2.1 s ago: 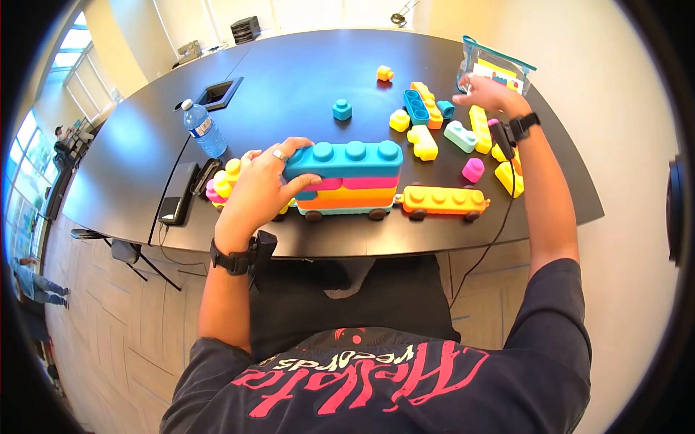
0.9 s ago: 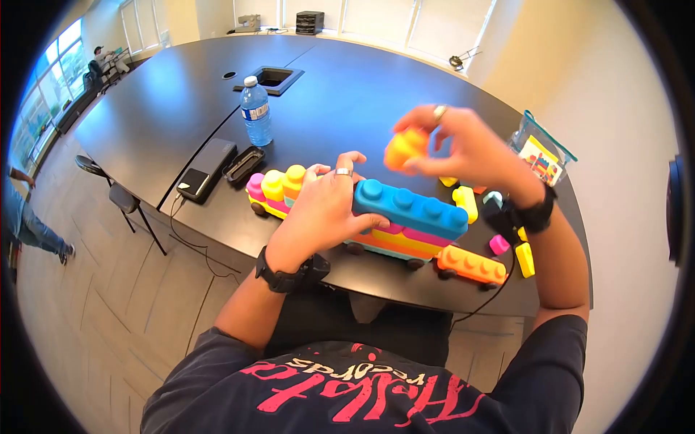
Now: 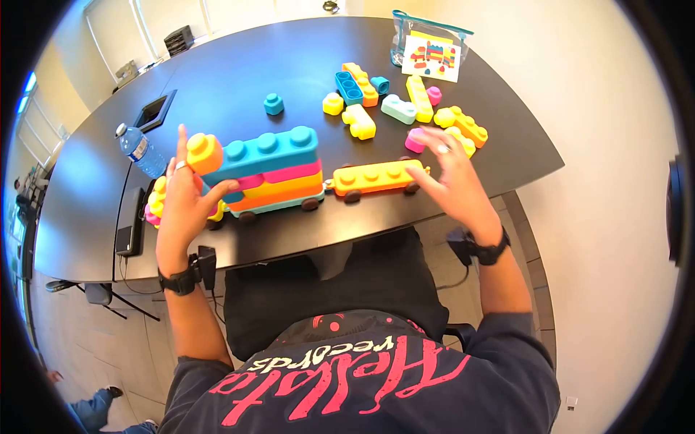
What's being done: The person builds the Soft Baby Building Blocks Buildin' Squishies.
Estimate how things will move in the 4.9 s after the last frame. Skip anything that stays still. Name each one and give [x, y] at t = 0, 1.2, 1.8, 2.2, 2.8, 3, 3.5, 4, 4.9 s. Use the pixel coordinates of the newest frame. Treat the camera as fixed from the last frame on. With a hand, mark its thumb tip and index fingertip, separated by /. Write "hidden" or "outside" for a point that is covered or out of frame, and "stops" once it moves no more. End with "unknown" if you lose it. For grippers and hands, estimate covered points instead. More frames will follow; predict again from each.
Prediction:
teal three-stud block: [349, 88] [349, 88] [349, 88] [342, 86] [345, 73] [373, 72] [368, 166] [363, 170] [361, 170]
left hand: [236, 184]/[186, 126] [393, 204]/[401, 164] [381, 215]/[387, 175] [379, 214]/[385, 174] [379, 214]/[385, 174] [376, 214]/[385, 178] [363, 220]/[362, 184] [362, 220]/[362, 185] [365, 210]/[368, 162]
right hand: [408, 166]/[415, 130] [472, 152]/[465, 134] [425, 122]/[425, 103] [341, 90]/[349, 85] [350, 81]/[355, 66] [377, 92]/[381, 70] [377, 173]/[365, 148] [374, 182]/[362, 152] [374, 184]/[363, 157]

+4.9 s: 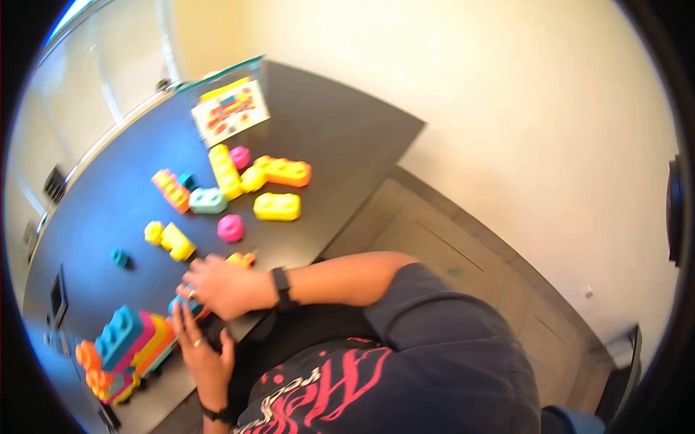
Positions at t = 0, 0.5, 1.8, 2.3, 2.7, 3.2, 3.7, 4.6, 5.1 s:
right hand: [210, 303]/[186, 287] [209, 307]/[186, 289] [223, 271]/[210, 269] [221, 270]/[210, 268] [218, 270]/[211, 268] [227, 278]/[206, 267] [228, 282]/[203, 266] [228, 285]/[199, 266] [216, 302]/[196, 276]

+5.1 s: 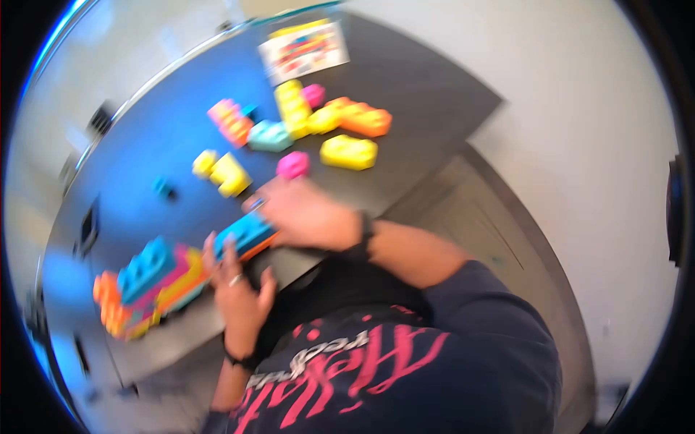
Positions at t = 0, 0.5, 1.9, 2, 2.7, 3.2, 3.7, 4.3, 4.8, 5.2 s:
small yellow one-stud block: [205, 164] [205, 164] [205, 164] [205, 164] [288, 206] [286, 215] [269, 212] stops
yellow two-stud block: [229, 175] [229, 175] [229, 175] [229, 175] [229, 175] [229, 175] [229, 175] [242, 172] [229, 190] [229, 190]
left hand: [262, 269]/[227, 233] [256, 280]/[219, 245] [255, 279]/[219, 243] [256, 280]/[221, 242] [256, 281]/[221, 243] [240, 277]/[210, 240] [269, 239]/[248, 213] [261, 236]/[239, 211] [256, 238]/[238, 215] [256, 238]/[224, 199]
right hand: [272, 238]/[255, 207] [262, 230]/[248, 185] [224, 133]/[218, 119] [217, 138]/[206, 126] [297, 212]/[264, 195] [287, 225]/[264, 204] [276, 195]/[256, 168] [236, 173]/[218, 156] [219, 155]/[223, 154] [236, 129]/[243, 112]

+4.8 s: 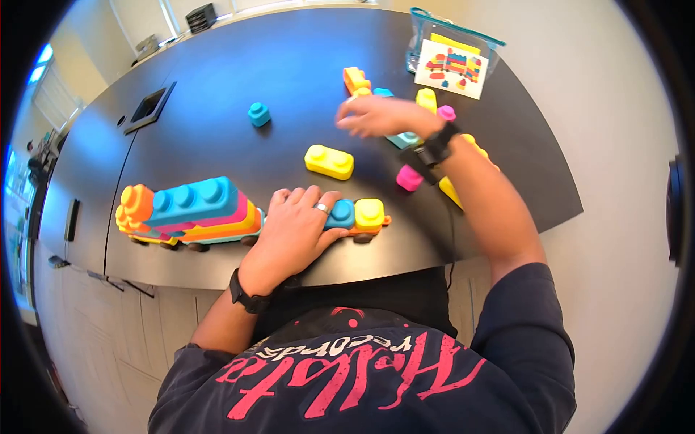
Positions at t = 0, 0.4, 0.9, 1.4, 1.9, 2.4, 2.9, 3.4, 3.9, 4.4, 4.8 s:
orange two-stud block: [361, 92] [365, 107] [303, 181] [294, 206] [294, 206] [288, 208] [296, 207] stops
orange two-stud block: [354, 78] [354, 78] [354, 78] [354, 78] [354, 78] [354, 78] [354, 78] [348, 76] [339, 101] [348, 197] [352, 194]
left hand: [342, 228]/[337, 196] [343, 229]/[338, 176] [290, 274]/[291, 252] [297, 272]/[306, 260] [294, 273]/[301, 260] [291, 271]/[291, 238] [293, 269]/[293, 252] [291, 267]/[290, 255] [292, 268]/[289, 258] [297, 270]/[268, 205] [300, 252]/[259, 194]
right hand: [340, 123]/[340, 122] [359, 104]/[371, 91] [321, 190]/[313, 161] [320, 219]/[282, 183] [327, 217]/[277, 185] [319, 216]/[267, 185] [305, 238]/[265, 185] [341, 84]/[350, 63] [336, 121]/[337, 88] [355, 207]/[343, 173] [360, 208]/[350, 172]

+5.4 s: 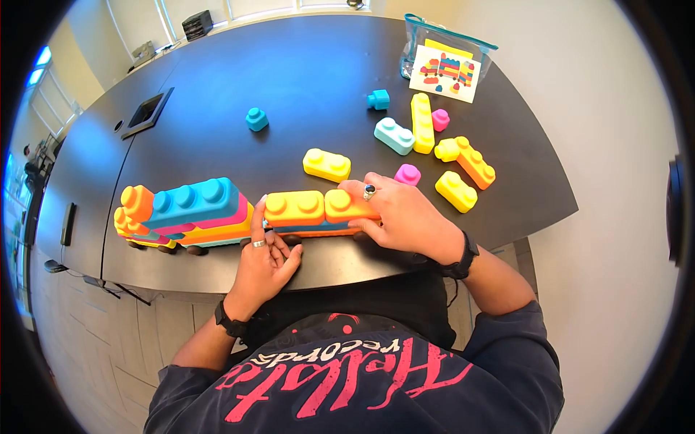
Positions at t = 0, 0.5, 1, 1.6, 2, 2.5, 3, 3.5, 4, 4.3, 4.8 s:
yellow two-stud block: [456, 191] [456, 191] [456, 191] [456, 191] [455, 193] [431, 158] [290, 198] stops
small yellow one-stud block: [446, 150] [446, 150] [446, 150] [446, 150] [446, 150] [446, 150] [446, 150] [446, 150] [442, 162] [374, 176] [341, 199]
left hand: [295, 248]/[257, 194] [294, 248]/[249, 196] [295, 249]/[263, 200] [295, 248]/[270, 204] [295, 248]/[271, 207] [298, 249]/[266, 201] [299, 248]/[279, 213] [302, 238]/[283, 229] [299, 239]/[281, 222] [298, 241]/[281, 220] [299, 241]/[279, 214]
right hand: [357, 219]/[346, 182] [407, 148]/[409, 119] [449, 158]/[439, 138] [445, 160]/[456, 143] [442, 161]/[457, 151] [439, 173]/[441, 135] [305, 210]/[293, 178] [308, 217]/[294, 181] [442, 166]/[442, 145] [386, 191]/[377, 152] [360, 207]/[331, 164]

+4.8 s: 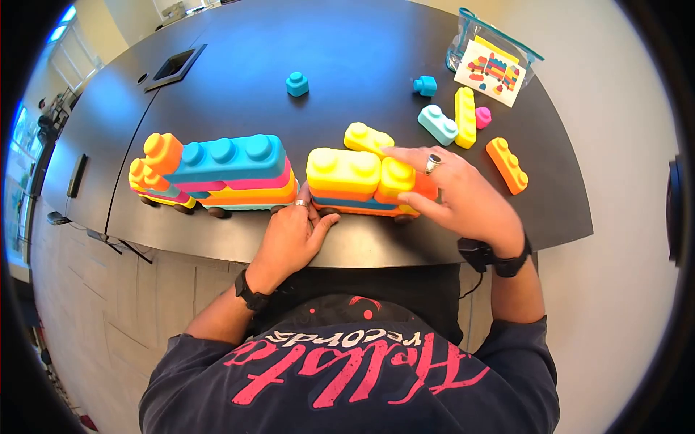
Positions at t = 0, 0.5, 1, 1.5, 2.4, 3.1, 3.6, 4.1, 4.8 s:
small teal one-stud block: [425, 86] [422, 86] [442, 148] [432, 178] [426, 188] stops
long yellow four-stud block: [465, 117] [465, 117] [465, 117] [465, 117] [404, 109] [369, 159] [367, 161] [384, 157] [367, 163]
left hand: [333, 216]/[315, 184] [333, 218]/[315, 184] [332, 215]/[316, 196] [333, 215]/[317, 201] [331, 216]/[309, 179] [335, 216]/[320, 187] [334, 214]/[318, 202] [333, 214]/[315, 210] [333, 213]/[317, 201]
right hand: [411, 189]/[391, 140] [425, 93]/[415, 77] [444, 158]/[436, 127] [433, 198]/[425, 152] [463, 142]/[435, 101] [424, 183]/[391, 143] [413, 189]/[390, 146] [416, 186]/[418, 142] [476, 190]/[486, 162]

